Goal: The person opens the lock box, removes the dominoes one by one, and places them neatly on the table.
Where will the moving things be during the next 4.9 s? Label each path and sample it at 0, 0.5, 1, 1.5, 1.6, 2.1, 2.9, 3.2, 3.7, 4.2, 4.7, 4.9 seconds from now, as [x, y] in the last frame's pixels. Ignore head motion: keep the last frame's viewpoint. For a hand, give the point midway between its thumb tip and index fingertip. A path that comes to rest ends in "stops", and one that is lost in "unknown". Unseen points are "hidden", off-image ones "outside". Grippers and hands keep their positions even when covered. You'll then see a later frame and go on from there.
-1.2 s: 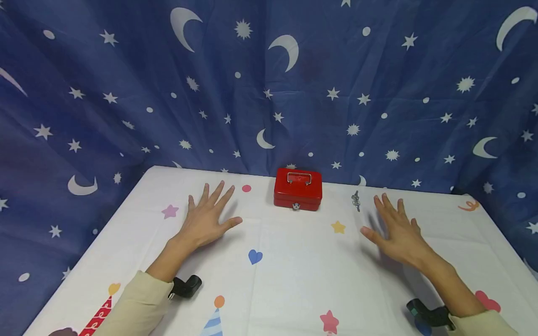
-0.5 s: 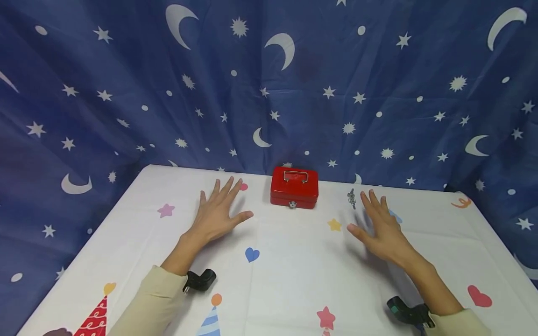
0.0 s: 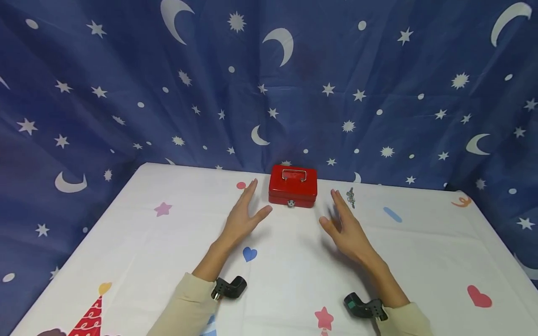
red metal lock box: [293, 186] [293, 186] [293, 186] [293, 190] [294, 190] [295, 193] [293, 199] [294, 199] [294, 201] [292, 205] stops
left hand: [264, 193] [271, 192] [274, 196] [268, 198] [267, 199] [268, 201] [265, 205] [266, 206] [264, 208] [262, 212] stops
right hand: [326, 204] [315, 194] [311, 196] [312, 201] [312, 202] unknown

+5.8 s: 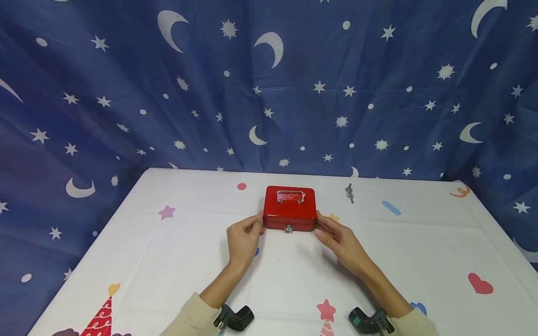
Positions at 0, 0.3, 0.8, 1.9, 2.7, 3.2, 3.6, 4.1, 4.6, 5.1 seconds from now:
red metal lock box: [289, 208] [289, 212] [288, 220] [287, 228] [287, 229] stops
left hand: [261, 216] [260, 220] [258, 228] [256, 237] [255, 238] [256, 230] [262, 225] [265, 226] [264, 227] [264, 231]
right hand: [314, 223] [315, 227] [314, 235] [314, 243] [318, 244] [324, 235] [309, 231] stops

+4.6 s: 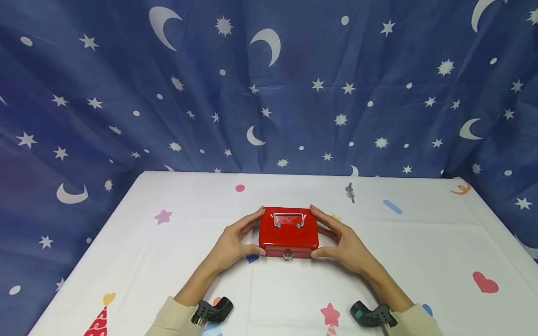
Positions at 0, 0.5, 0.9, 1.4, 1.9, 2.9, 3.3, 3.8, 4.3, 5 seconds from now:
left hand: [264, 230] [263, 234] [263, 234] [262, 234] [262, 235] [262, 234] [262, 235] [271, 246] stops

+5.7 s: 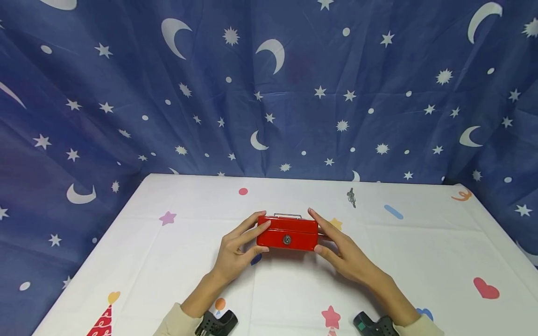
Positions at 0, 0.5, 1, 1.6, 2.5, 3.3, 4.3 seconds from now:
red metal lock box: [288, 233] [285, 232] [285, 232] [287, 225] [286, 219] stops
left hand: [268, 236] [266, 234] [267, 234] [269, 226] [269, 218] stops
right hand: [310, 231] [306, 238] [305, 239] [306, 232] [305, 228] [343, 195] [350, 200]

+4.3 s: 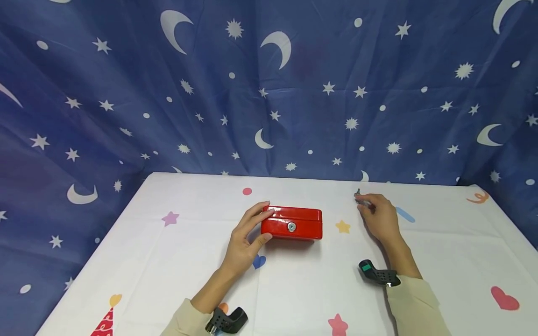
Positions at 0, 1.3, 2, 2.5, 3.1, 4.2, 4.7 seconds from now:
small silver keys on a ring: [358, 197] [352, 199] [355, 203] [351, 206] [351, 210] [346, 196] [343, 194]
right hand: [358, 202] [353, 202] [353, 206] [350, 209] [346, 209] [347, 198] [340, 192]

